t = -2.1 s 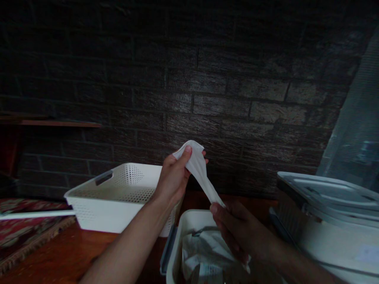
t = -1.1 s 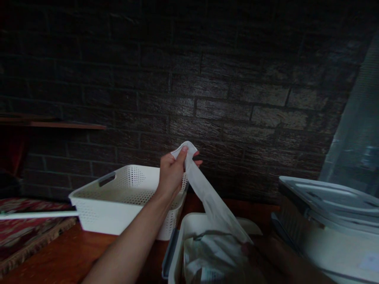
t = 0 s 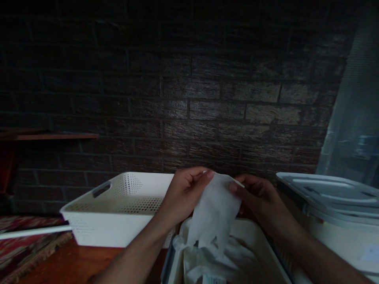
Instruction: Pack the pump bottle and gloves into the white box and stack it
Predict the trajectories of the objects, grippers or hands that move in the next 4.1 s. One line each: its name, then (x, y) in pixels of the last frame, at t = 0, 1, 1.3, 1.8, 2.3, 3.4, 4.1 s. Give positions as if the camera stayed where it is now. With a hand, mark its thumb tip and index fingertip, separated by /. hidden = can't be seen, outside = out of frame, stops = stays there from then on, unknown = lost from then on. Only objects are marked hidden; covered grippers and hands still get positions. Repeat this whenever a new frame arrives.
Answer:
white disposable glove: (214, 209) (211, 198) (211, 198) (198, 204) (196, 204) (210, 232) (206, 241)
left hand: (216, 175)/(219, 183) (197, 156)/(194, 150) (193, 157)/(195, 149) (206, 172)/(204, 182) (225, 165)/(222, 169) (205, 242)/(210, 228) (200, 242)/(206, 242)
right hand: (231, 186)/(229, 191) (213, 199)/(206, 203) (227, 204)/(221, 204) (234, 274)/(221, 219) (210, 227)/(209, 218) (233, 243)/(232, 242) (246, 263)/(239, 245)

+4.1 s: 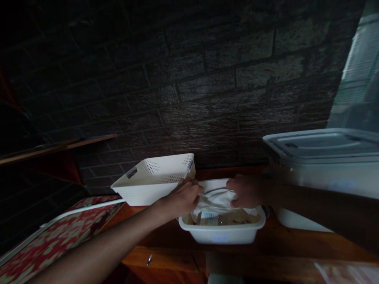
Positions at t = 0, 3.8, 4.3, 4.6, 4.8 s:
white plastic box: (221, 221) hidden (221, 208) (222, 213) (223, 216)

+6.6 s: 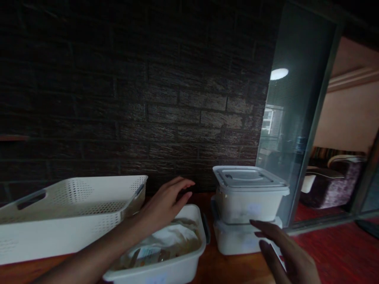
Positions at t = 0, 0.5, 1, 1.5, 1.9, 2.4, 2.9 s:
grey box lid with handle: (248, 177) (248, 177) (248, 176) (247, 179) (208, 154) (175, 190) (170, 226)
left hand: (190, 192)/(197, 186) (212, 179)/(221, 177) (213, 177)/(221, 177) (189, 174)/(200, 168) (150, 155)/(147, 145) (115, 193)/(124, 182) (117, 238)/(132, 227)

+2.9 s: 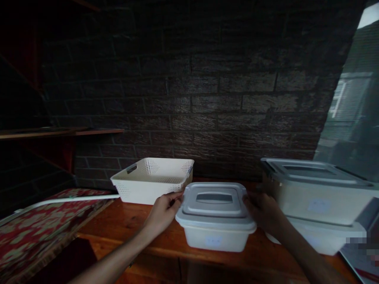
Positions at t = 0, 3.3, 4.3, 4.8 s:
white plastic box: (216, 230) (216, 232) (264, 169) (365, 135)
grey box lid with handle: (215, 201) (214, 203) (239, 127) (349, 102)
left hand: (182, 199)/(190, 194) (187, 223)/(181, 198) (225, 170)/(206, 153) (323, 138)/(298, 122)
right hand: (246, 197)/(247, 208) (249, 226)/(253, 204) (297, 176)/(288, 150) outside

